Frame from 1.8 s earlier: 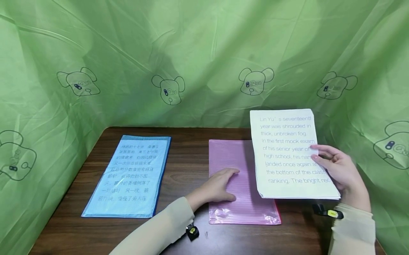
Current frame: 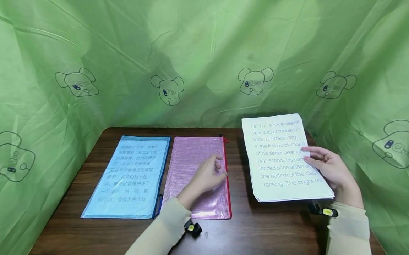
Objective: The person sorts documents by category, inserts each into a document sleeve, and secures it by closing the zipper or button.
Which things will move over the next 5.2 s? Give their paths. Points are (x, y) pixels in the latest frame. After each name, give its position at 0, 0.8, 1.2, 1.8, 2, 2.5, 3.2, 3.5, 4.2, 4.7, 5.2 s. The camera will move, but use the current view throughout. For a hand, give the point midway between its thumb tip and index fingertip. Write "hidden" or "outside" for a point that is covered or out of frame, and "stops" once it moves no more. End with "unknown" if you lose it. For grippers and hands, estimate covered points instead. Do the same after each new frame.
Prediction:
white sheets with English text: (281, 157) (277, 159) (274, 160) (274, 166) (273, 167) (269, 171) (268, 174) (263, 170) (255, 166) (251, 165) (243, 165)
left hand: (223, 167) (226, 176) (223, 171) (223, 170) stops
right hand: (303, 155) (298, 156) (296, 157) (296, 158) (295, 159) (288, 161) (286, 162) (280, 160) (274, 155) (271, 154) (263, 155)

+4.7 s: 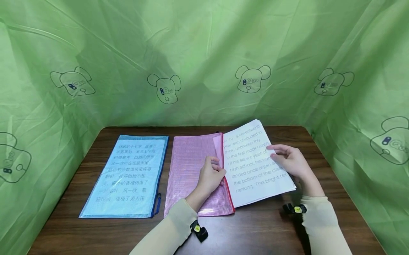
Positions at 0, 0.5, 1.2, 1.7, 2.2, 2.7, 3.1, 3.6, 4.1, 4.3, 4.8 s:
white sheets with English text: (249, 164) (241, 163) (237, 164) (232, 166) (225, 161) (224, 161) (220, 161) (209, 169) (201, 171) (200, 171) (198, 172)
right hand: (270, 152) (261, 154) (257, 155) (250, 157) (241, 158) (243, 159) (239, 161) (233, 162) (231, 165) (230, 165) (227, 167)

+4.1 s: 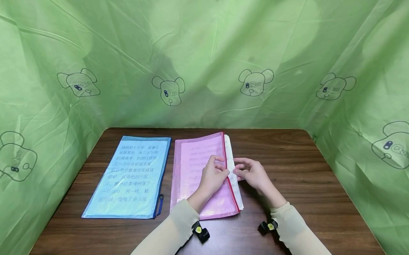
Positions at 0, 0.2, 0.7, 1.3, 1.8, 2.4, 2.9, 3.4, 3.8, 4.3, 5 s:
pink mesh zipper sleeve: (199, 175) (199, 175) (200, 175) (200, 174) (200, 177) (200, 177) (200, 177) (200, 177) (203, 177) (206, 182) (205, 185)
white sheets with English text: (204, 171) (203, 171) (201, 173) (202, 172) (201, 177) (201, 177) (201, 177) (201, 177) (204, 177) (208, 182) (206, 185)
left hand: (225, 168) (226, 168) (227, 167) (227, 168) (225, 164) (214, 146) (215, 136) (214, 134) (217, 138) (221, 139) (221, 139)
right hand: (233, 166) (232, 167) (229, 168) (229, 170) (236, 163) (242, 148) (238, 136) (231, 138) (228, 140) stops

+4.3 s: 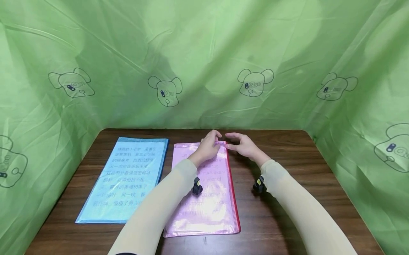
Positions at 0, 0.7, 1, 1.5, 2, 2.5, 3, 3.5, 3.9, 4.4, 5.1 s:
pink mesh zipper sleeve: (204, 186) (203, 189) (202, 190) (201, 190) (202, 188) (202, 186) (201, 186) (200, 186) (200, 186) (199, 186) (198, 181)
white sheets with English text: (206, 187) (204, 190) (203, 191) (203, 191) (204, 189) (204, 187) (202, 187) (201, 187) (201, 187) (200, 187) (199, 182)
left hand: (219, 141) (220, 140) (220, 141) (219, 141) (219, 139) (217, 137) (213, 134) (212, 133) (212, 132) (210, 131) (205, 128)
right hand: (225, 141) (225, 144) (226, 144) (226, 145) (227, 148) (227, 152) (227, 162) (228, 166) (229, 168) (230, 174) (234, 186)

